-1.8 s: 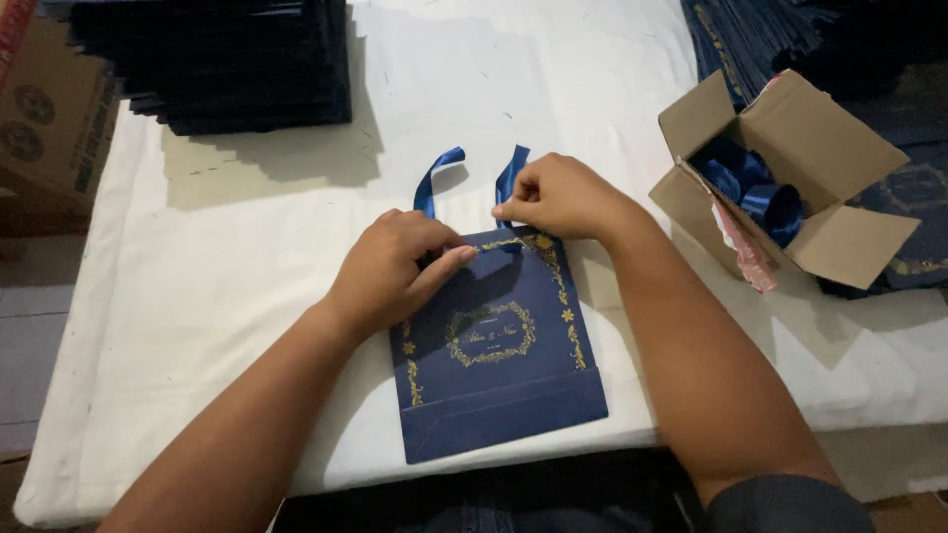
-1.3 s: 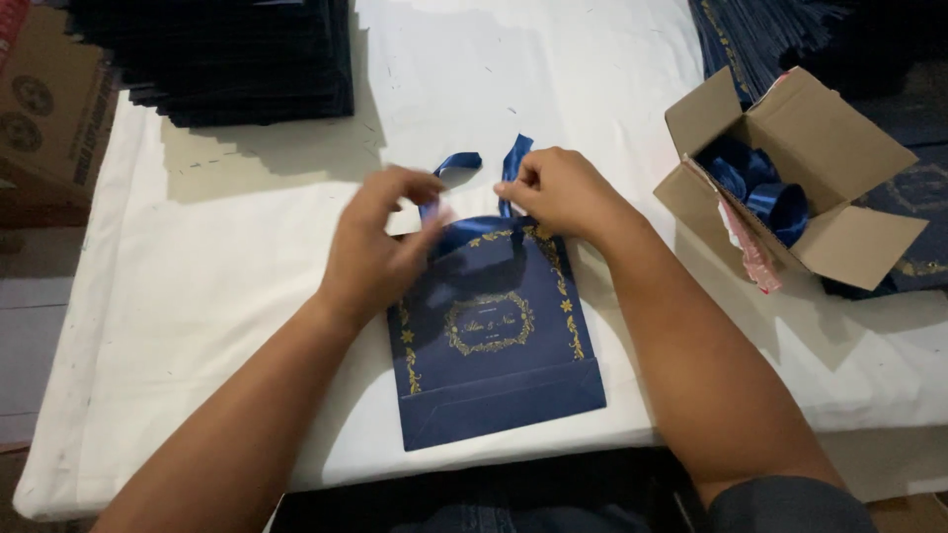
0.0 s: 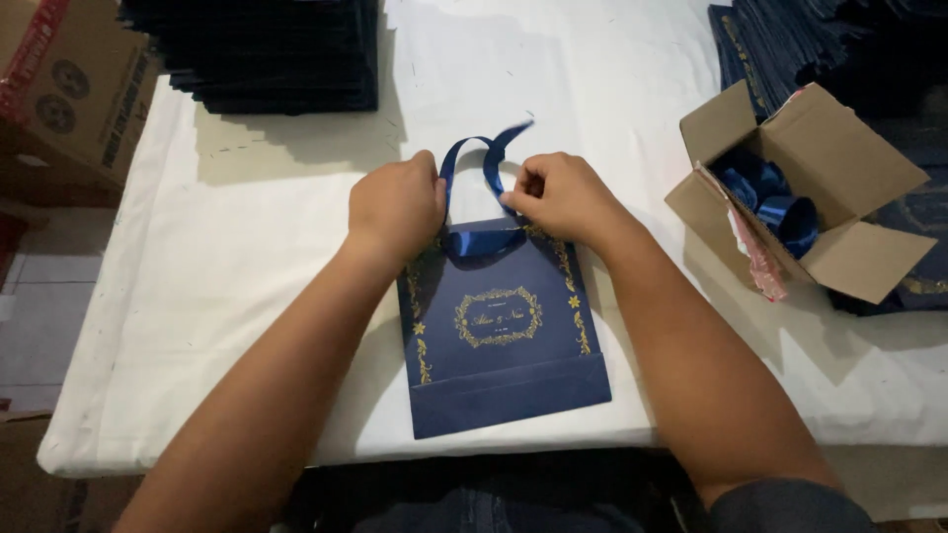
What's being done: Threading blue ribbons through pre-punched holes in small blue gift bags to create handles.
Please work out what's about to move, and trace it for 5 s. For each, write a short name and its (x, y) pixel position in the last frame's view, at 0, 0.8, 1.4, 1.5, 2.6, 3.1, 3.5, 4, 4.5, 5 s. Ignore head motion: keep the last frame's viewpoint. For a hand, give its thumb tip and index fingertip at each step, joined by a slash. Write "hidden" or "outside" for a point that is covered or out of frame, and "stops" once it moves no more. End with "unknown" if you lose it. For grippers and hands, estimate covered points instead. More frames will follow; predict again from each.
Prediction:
blue satin ribbon: (480, 212) (484, 211) (481, 206) (478, 203) (482, 164) (489, 171) (491, 177) (486, 183) (489, 187) (483, 194)
left hand: (442, 184)/(429, 187) (455, 166)/(439, 165) (448, 136)/(442, 128) (446, 130)/(438, 125) (469, 120)/(482, 121) (465, 131)/(474, 125) (481, 141)/(488, 133) (469, 137)/(478, 138) (462, 141)/(476, 126) (474, 169)/(484, 139)
right hand: (511, 198)/(522, 202) (510, 170)/(518, 177) (509, 150)/(504, 110) (525, 140)/(523, 129) (498, 135)/(493, 132) (505, 131)/(508, 138) (489, 141)/(507, 140) (478, 152)/(477, 149) (481, 152)/(490, 157) (473, 168)/(484, 172)

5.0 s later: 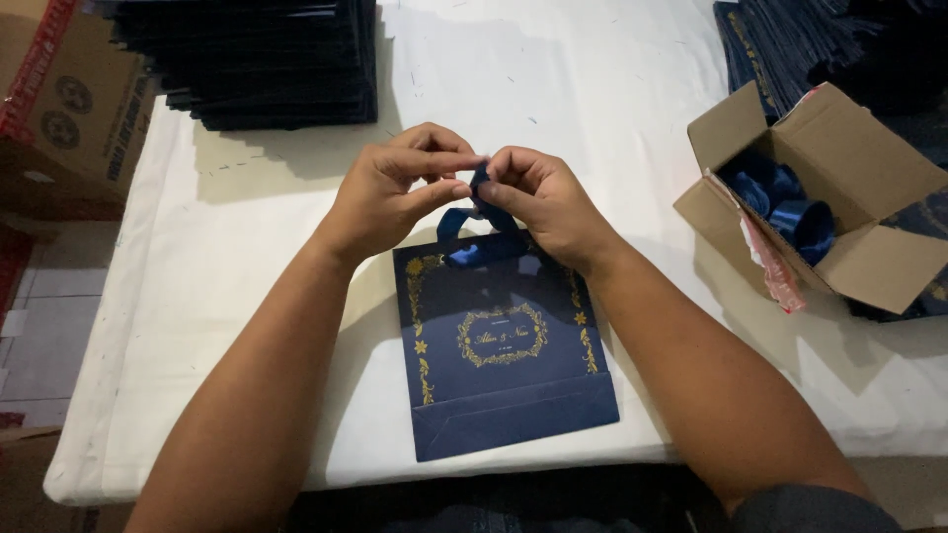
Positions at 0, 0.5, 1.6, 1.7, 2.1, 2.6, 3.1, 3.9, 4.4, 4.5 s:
navy gift bag with gold print: (505, 342) (505, 342) (505, 342) (505, 342) (505, 342) (485, 302) (475, 304) (465, 334) (458, 319) (458, 316)
blue satin ribbon: (484, 212) (482, 212) (461, 186) (461, 186) (456, 189) (462, 172) (455, 194) (449, 206) (461, 196) (464, 188)
left hand: (474, 187)/(484, 157) (479, 186)/(490, 165) (420, 122)/(438, 117) (422, 123)/(440, 117) (418, 123)/(435, 119) (434, 134)/(439, 128) (442, 184)/(447, 105) (436, 202)/(404, 72) (463, 191)/(456, 73) (462, 186)/(461, 73)
right hand: (473, 186)/(485, 189) (469, 191)/(478, 191) (476, 192)/(473, 173) (479, 193)/(470, 179) (474, 200)/(466, 196) (484, 179)/(487, 184) (453, 178)/(448, 174) (451, 214)/(455, 220) (473, 192)/(475, 204) (477, 185)/(481, 199)

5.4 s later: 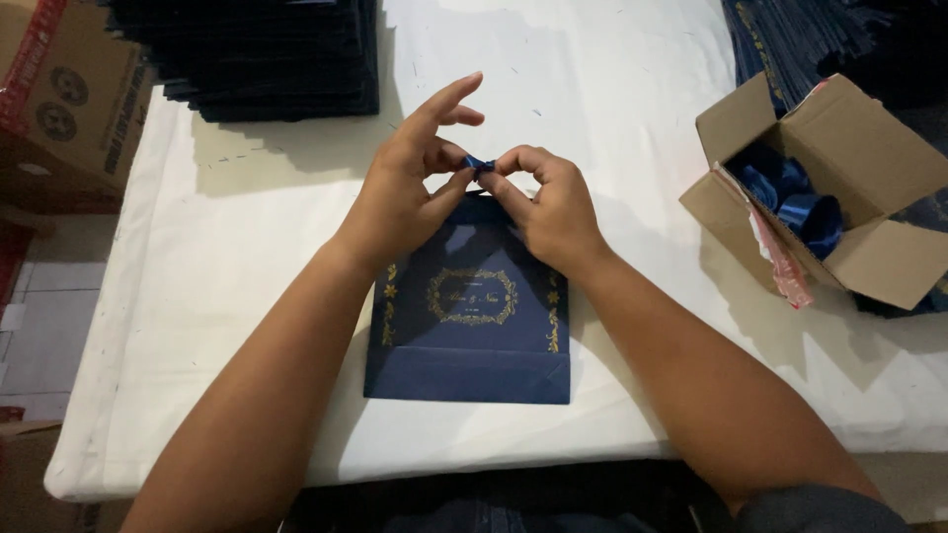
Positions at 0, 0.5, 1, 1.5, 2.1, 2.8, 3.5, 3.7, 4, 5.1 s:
blue satin ribbon: (478, 172) (473, 177) (483, 180) (480, 179) (476, 181) (471, 183) (475, 193) stops
left hand: (466, 172)/(474, 83) (473, 189)/(488, 78) (477, 161)/(455, 115) (474, 151)/(478, 150) (467, 151)/(469, 154) (460, 160)/(466, 167) (476, 165)/(482, 172) (475, 172)/(481, 180) (476, 172)/(482, 179) (481, 152)/(487, 160)
right hand: (483, 172)/(491, 185) (478, 178)/(473, 168) (496, 165)/(492, 164) (491, 166)/(499, 160) (493, 169)/(490, 170) (480, 180)/(483, 178) (483, 178)/(483, 177) (489, 177)/(485, 176) (489, 169)/(484, 170) (498, 163)/(496, 170)

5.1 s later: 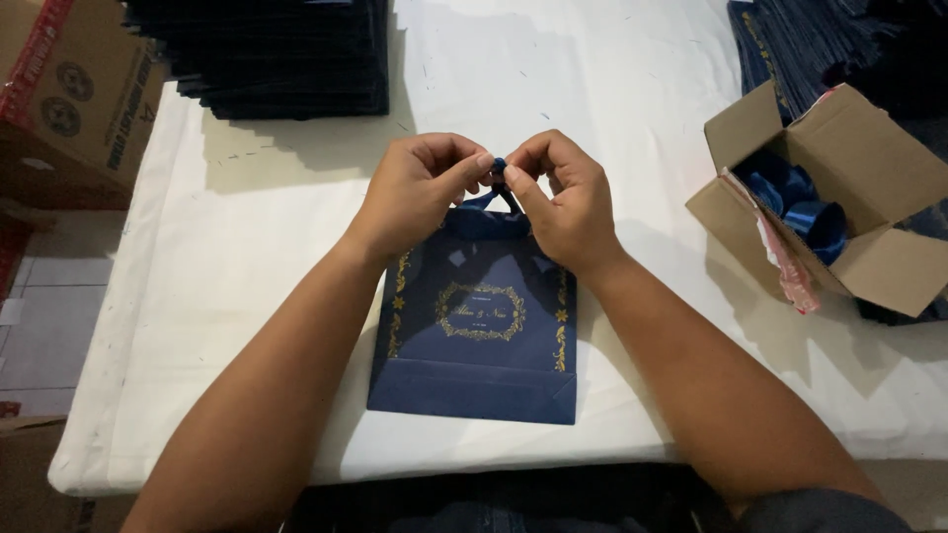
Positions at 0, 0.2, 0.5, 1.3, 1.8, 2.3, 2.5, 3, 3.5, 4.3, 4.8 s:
blue satin ribbon: (493, 195) (493, 194) (493, 189) (491, 188) (491, 189) (505, 166) (510, 168) (510, 176) (513, 175) (508, 190) (503, 180)
left hand: (493, 154)/(498, 163) (489, 155)/(497, 166) (488, 156)/(499, 167) (479, 161)/(488, 173) (466, 146)/(473, 155) (522, 196)/(530, 174) (512, 182)/(526, 185) (513, 186)/(520, 193) (510, 198)/(514, 195) (491, 170)/(501, 176) (505, 180)/(510, 197)
right hand: (510, 166)/(507, 173) (505, 167)/(504, 173) (506, 168)/(509, 177) (490, 181)/(507, 178) (492, 176)/(490, 181) (502, 165)/(508, 163) (501, 167)/(507, 165) (512, 156)/(518, 153) (500, 167)/(510, 144) (509, 157)/(516, 151) (523, 176)/(522, 170)

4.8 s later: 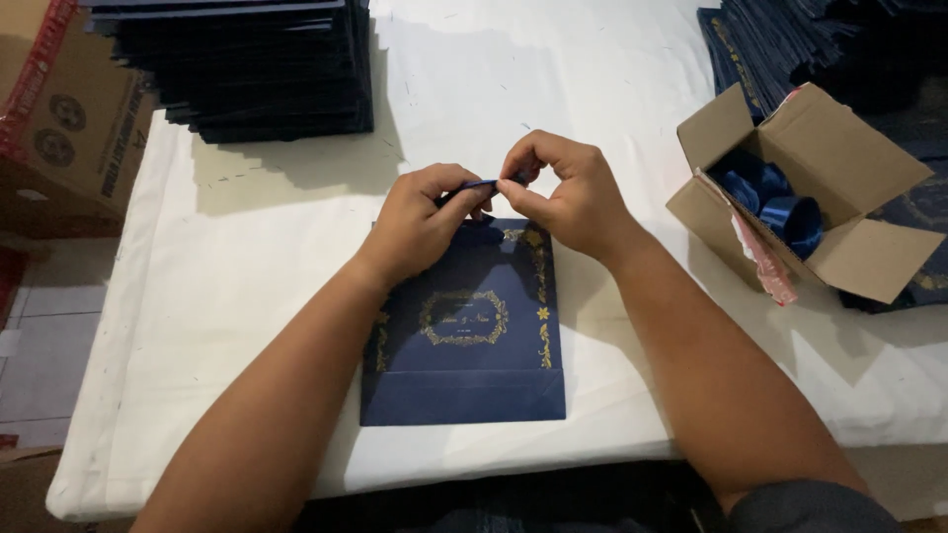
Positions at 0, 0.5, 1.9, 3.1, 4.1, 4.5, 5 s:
navy gift bag with gold print: (464, 321) (464, 321) (584, 377) (575, 372) (574, 334) (508, 242) (515, 216)
blue satin ribbon: (483, 188) (487, 188) (640, 473) (601, 442) (584, 388) (497, 179) (522, 135)
left hand: (485, 188)/(491, 204) (480, 189)/(488, 205) (486, 494)/(495, 496) (522, 455)/(534, 437) (517, 427)/(500, 415) (417, 181)/(418, 160) (467, 182)/(467, 182)
right hand: (502, 183)/(500, 177) (505, 183)/(507, 182) outside/(602, 354) (639, 482)/(692, 393) (609, 379)/(644, 321) (600, 196)/(602, 191) (572, 134)/(570, 158)

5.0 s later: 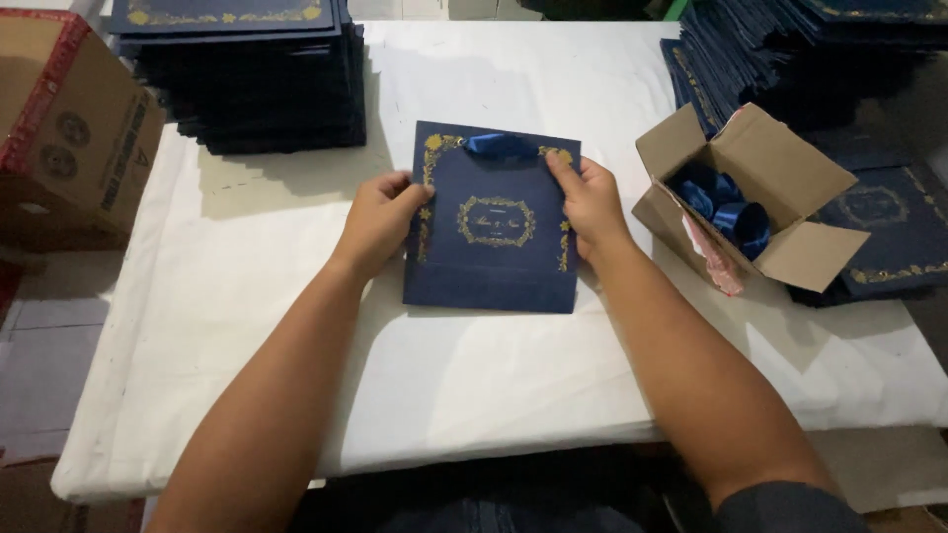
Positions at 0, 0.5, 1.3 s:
navy gift bag with gold print: (493, 219) (524, 185) (474, 169)
blue satin ribbon: (499, 147) (493, 171) (473, 239)
left hand: (450, 188)/(450, 189) (427, 188)/(439, 175) (415, 178)/(416, 161)
right hand: (544, 146)/(543, 168) (634, 142)/(573, 167) (544, 167)/(531, 182)

